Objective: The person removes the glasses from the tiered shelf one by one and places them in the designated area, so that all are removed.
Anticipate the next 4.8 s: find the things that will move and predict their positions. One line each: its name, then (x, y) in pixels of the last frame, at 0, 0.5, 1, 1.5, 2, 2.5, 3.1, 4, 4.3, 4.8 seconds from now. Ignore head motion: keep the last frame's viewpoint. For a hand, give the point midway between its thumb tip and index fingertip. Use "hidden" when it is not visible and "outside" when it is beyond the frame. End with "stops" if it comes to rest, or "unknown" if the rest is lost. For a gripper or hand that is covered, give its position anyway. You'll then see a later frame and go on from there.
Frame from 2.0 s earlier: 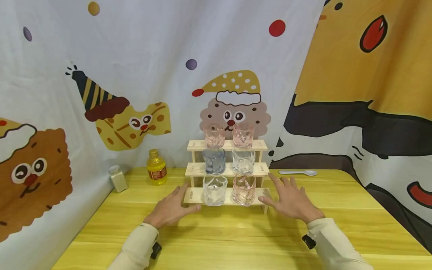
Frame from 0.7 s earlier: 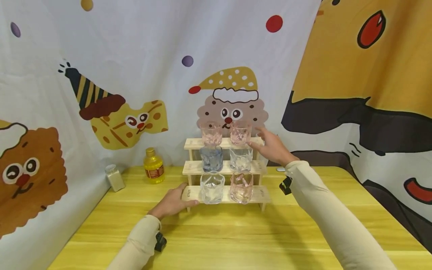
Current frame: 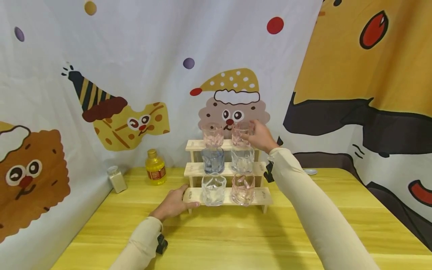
pink glass tumbler: (242, 137) (243, 137) (242, 136) (243, 136) (250, 130) (268, 135) (287, 145) (286, 168) (284, 173) (280, 175)
right hand: (247, 127) (245, 127) (245, 127) (245, 125) (252, 119) (270, 122) (289, 135) (289, 160) (286, 163) (282, 167)

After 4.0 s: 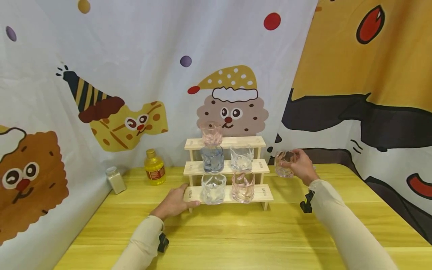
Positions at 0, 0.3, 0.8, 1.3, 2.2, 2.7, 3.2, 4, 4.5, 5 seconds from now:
pink glass tumbler: (286, 165) (284, 170) (280, 171) stops
right hand: (288, 157) (285, 160) (281, 164) (279, 165) (278, 166) (282, 154) (273, 139) (244, 128) (229, 126) (223, 126)

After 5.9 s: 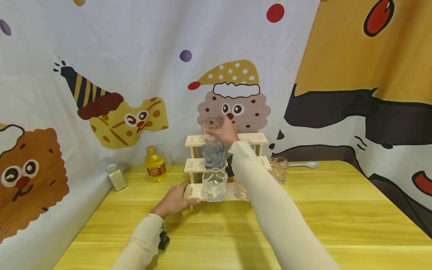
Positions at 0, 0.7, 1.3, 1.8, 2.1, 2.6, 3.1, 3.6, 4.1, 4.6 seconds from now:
pink glass tumbler: (213, 130) (216, 125) (239, 124) (260, 128) (272, 129) (291, 136) (306, 148) (308, 163) (304, 172) (300, 172)
right hand: (213, 123) (217, 116) (240, 113) (263, 117) (276, 119) (298, 126) (312, 140) (313, 157) (308, 166) (305, 167)

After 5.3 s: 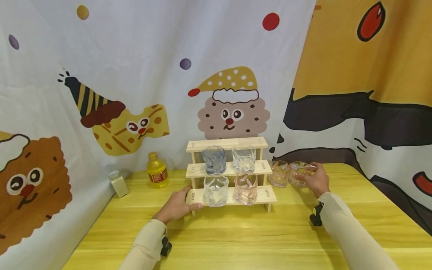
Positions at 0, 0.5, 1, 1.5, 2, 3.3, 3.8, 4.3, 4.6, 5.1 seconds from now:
clear glass tumbler: (244, 160) (244, 160) (244, 160) (244, 160) (244, 160) (243, 159) (244, 159) (249, 155) (259, 156) (278, 160)
right hand: (306, 170) (305, 169) (299, 152) (281, 148) (264, 150) (243, 152) (243, 152) (249, 148) (258, 150) (277, 153)

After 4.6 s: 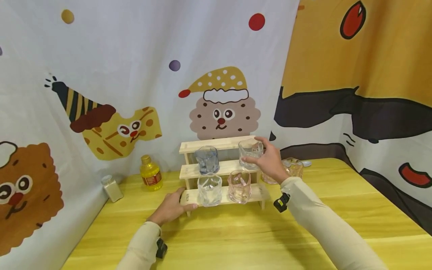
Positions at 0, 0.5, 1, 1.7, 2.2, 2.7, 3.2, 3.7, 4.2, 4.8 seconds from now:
clear glass tumbler: (251, 154) (269, 157) (283, 170) (283, 186) (281, 189) (280, 189) stops
right hand: (250, 148) (269, 150) (283, 163) (282, 179) (279, 183) (278, 183) (278, 183) (281, 179) (269, 167) (242, 158)

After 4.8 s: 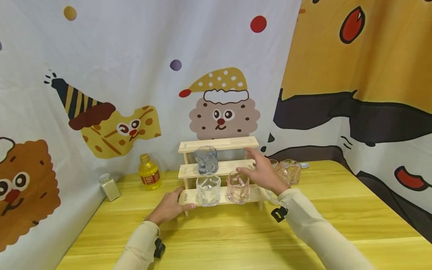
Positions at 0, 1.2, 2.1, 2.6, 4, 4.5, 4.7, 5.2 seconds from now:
blue glass tumbler: (207, 160) (206, 160) (206, 158) (212, 154) (276, 161) (295, 171) (303, 175) (306, 182)
right hand: (241, 158) (206, 154) (206, 151) (211, 148) (274, 155) (295, 164) (302, 166) (305, 176)

